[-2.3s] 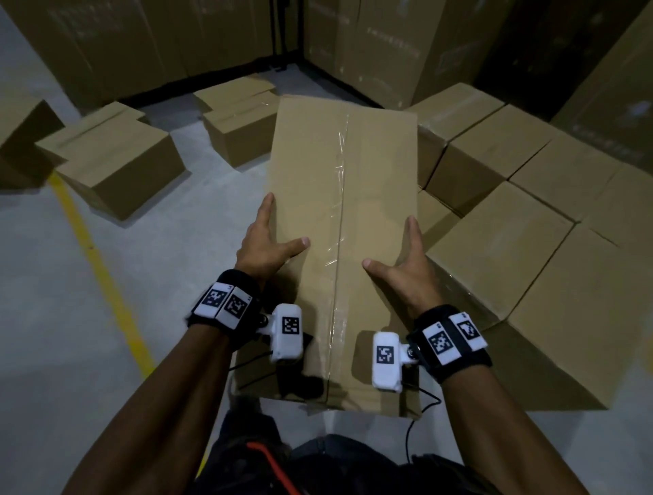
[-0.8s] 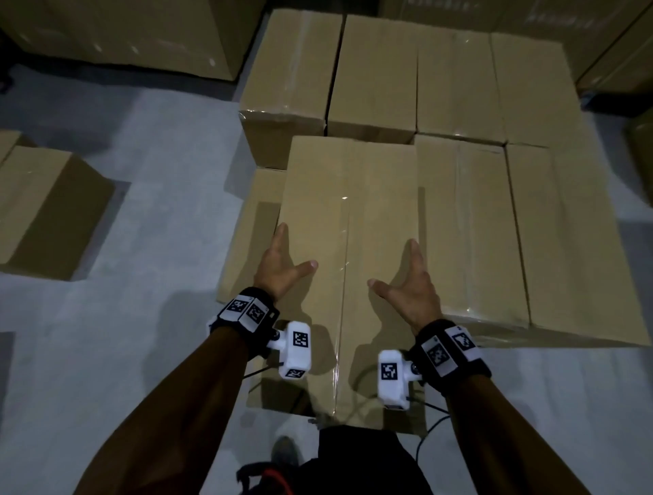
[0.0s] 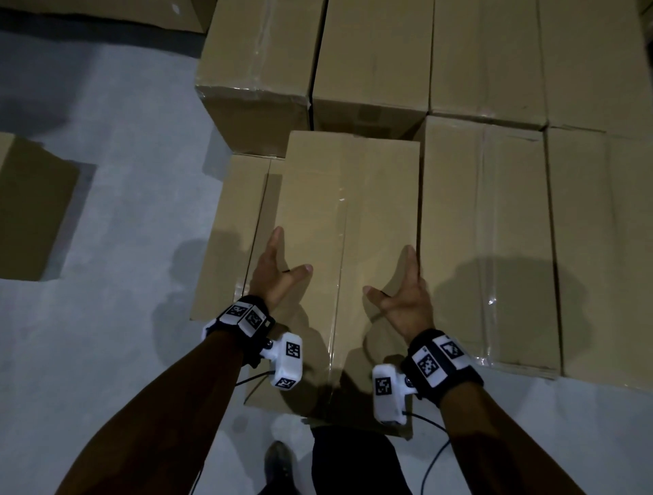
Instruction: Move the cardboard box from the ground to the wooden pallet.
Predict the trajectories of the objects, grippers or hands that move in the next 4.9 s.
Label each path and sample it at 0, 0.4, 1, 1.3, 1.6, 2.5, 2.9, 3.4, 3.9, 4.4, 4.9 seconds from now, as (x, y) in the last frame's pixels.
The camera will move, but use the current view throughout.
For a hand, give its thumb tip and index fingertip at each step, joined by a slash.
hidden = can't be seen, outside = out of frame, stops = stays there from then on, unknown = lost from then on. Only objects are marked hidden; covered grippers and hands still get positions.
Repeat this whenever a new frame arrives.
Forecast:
long taped cardboard box: (340, 274) (343, 268) (348, 268) (346, 290) (341, 360) (347, 361) (343, 347) (340, 329) (343, 300) (344, 287) (345, 289)
left hand: (308, 265)/(276, 227) (311, 268)/(282, 229) (309, 308)/(295, 268) (308, 387)/(303, 342) outside/(313, 461) (367, 460)/(355, 420) (368, 427)/(349, 390) (368, 395)/(345, 377) (370, 362)/(348, 343) (374, 347)/(352, 328) (363, 350)/(348, 330)
right hand: (367, 286)/(414, 245) (378, 291)/(409, 256) (394, 341)/(407, 307) (401, 408)/(417, 371) outside/(426, 481) (434, 426)/(458, 395) (418, 358)/(439, 335) (419, 349)/(432, 333) (414, 350)/(431, 335) (411, 347)/(431, 332) (412, 353)/(430, 331)

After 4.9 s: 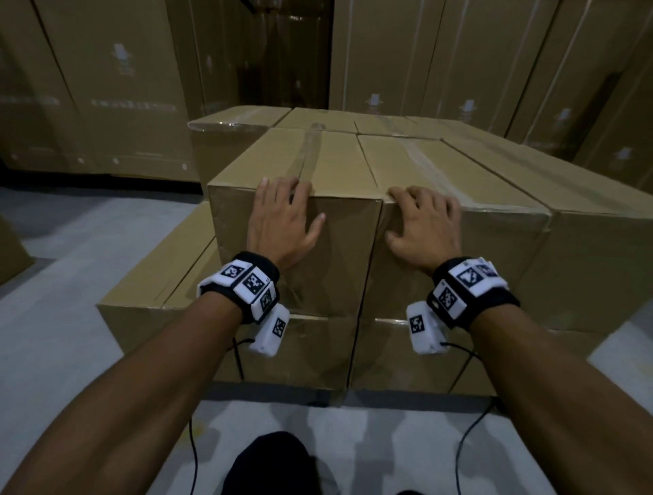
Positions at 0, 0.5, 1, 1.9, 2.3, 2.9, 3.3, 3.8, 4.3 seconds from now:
long taped cardboard box: (301, 196) (296, 208) (299, 206) (305, 158) stops
left hand: (323, 214)/(304, 191) (267, 219)/(239, 182) (267, 221)/(239, 184) (229, 185)/(217, 158) outside/(61, 2) unknown
right hand: (384, 230)/(393, 189) (365, 213)/(372, 187) (365, 212)/(373, 186) (363, 187)/(373, 178) (373, 33)/(380, 91) unknown

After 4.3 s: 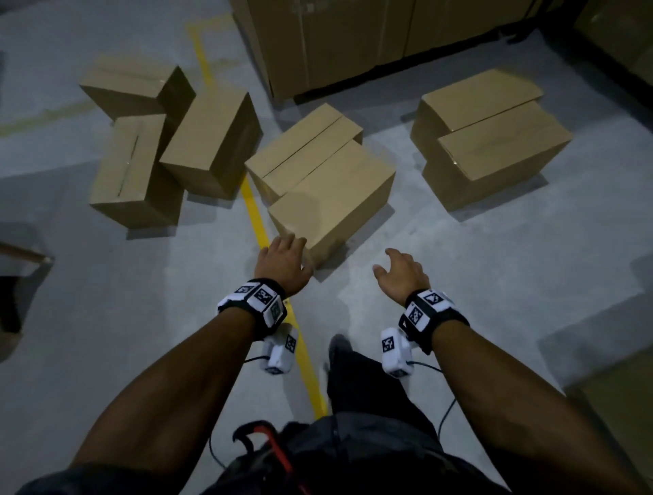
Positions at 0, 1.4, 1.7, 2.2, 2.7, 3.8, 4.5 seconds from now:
long taped cardboard box: (335, 202) (347, 206) (351, 210) (359, 217) (386, 217) (525, 194) outside
left hand: (309, 260)/(300, 235) (318, 177)/(316, 171) (321, 180)/(320, 169) (336, 193)/(334, 171) (362, 182)/(364, 149) (489, 108)/(549, 39) outside
right hand: (376, 263)/(389, 248) (355, 209)/(358, 216) (360, 218)/(360, 222) (354, 213)/(374, 223) (373, 203)/(406, 223) (481, 165)/(600, 225) outside

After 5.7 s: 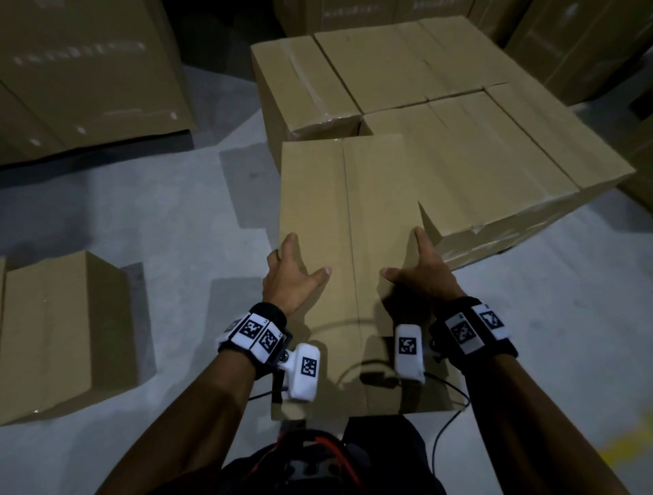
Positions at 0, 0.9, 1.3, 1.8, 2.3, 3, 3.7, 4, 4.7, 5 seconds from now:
long taped cardboard box: (353, 270) (365, 204) (368, 204) (368, 205) (368, 202) (372, 205) (388, 227) (390, 244) (387, 257) (386, 255)
left hand: (329, 267)/(290, 233) (354, 211)/(319, 200) (358, 214)/(323, 202) (358, 216)/(323, 203) (361, 216)/(326, 202) (361, 227)/(325, 208) (369, 262)/(341, 238) (360, 250)/(348, 230) (350, 242)/(351, 230) (349, 239)/(350, 228)
right hand: (385, 269)/(421, 229) (386, 207)/(398, 178) (390, 211)/(402, 183) (393, 219)/(401, 193) (407, 233)/(417, 210) (426, 259)/(426, 246) (397, 288)/(399, 261) (389, 285)/(393, 262) (386, 280)/(390, 256) (384, 278)/(389, 255)

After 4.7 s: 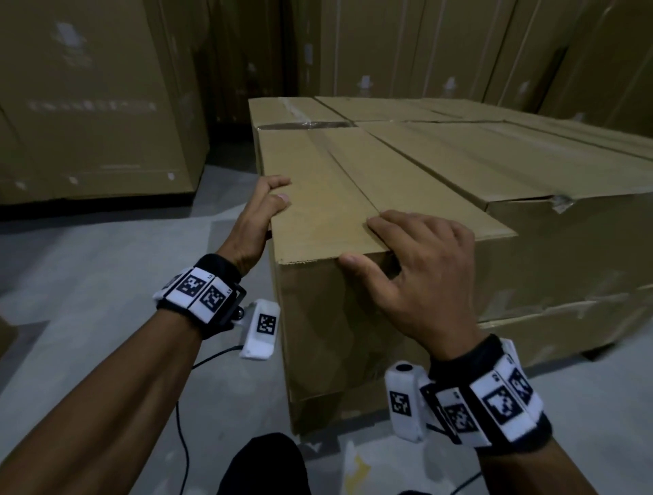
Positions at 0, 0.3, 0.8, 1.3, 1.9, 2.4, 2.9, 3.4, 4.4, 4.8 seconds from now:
long taped cardboard box: (362, 230) (361, 229) (356, 220) (354, 213) (352, 211) (356, 213) (357, 210) (358, 211) (364, 228) (363, 228)
left hand: (285, 197)/(293, 183) (284, 196)/(292, 183) (287, 184)/(293, 174) (289, 177)/(291, 170) (272, 195)/(274, 175) (318, 246)/(267, 191) (315, 239)/(267, 190) (322, 275)/(280, 236) (327, 339)/(286, 321) (327, 338)/(285, 322)
right hand: (348, 253)/(368, 225) (345, 251)/(365, 224) (343, 232)/(355, 207) (344, 225)/(354, 200) (385, 243)/(411, 204) (428, 241)/(460, 192) (424, 239)/(455, 195) (427, 247)/(472, 197) (423, 342)/(433, 331) (422, 341)/(437, 329)

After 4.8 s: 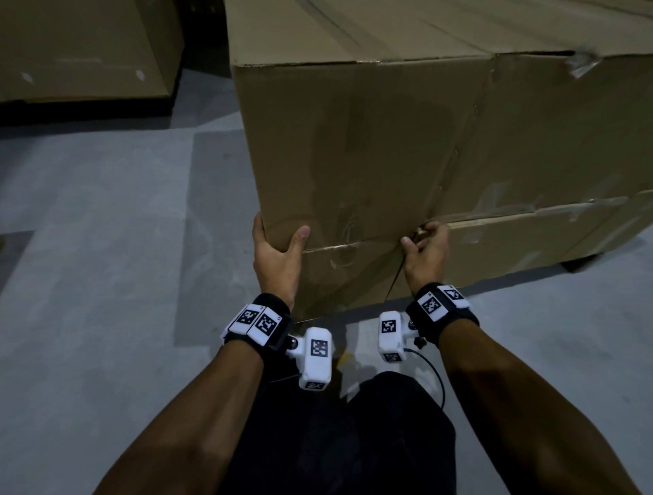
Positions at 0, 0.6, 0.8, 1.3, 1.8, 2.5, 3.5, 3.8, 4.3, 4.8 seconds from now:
long taped cardboard box: (352, 117) (352, 117) (352, 116) (354, 120) (341, 66) stops
left hand: (306, 226)/(263, 213) (304, 224)/(262, 215) (304, 224)/(263, 214) (306, 224)/(268, 225) (271, 181)/(239, 175) unknown
right hand: (406, 238)/(423, 226) (414, 228)/(421, 226) (414, 228)/(420, 226) (398, 238)/(418, 227) (409, 226)/(416, 209) unknown

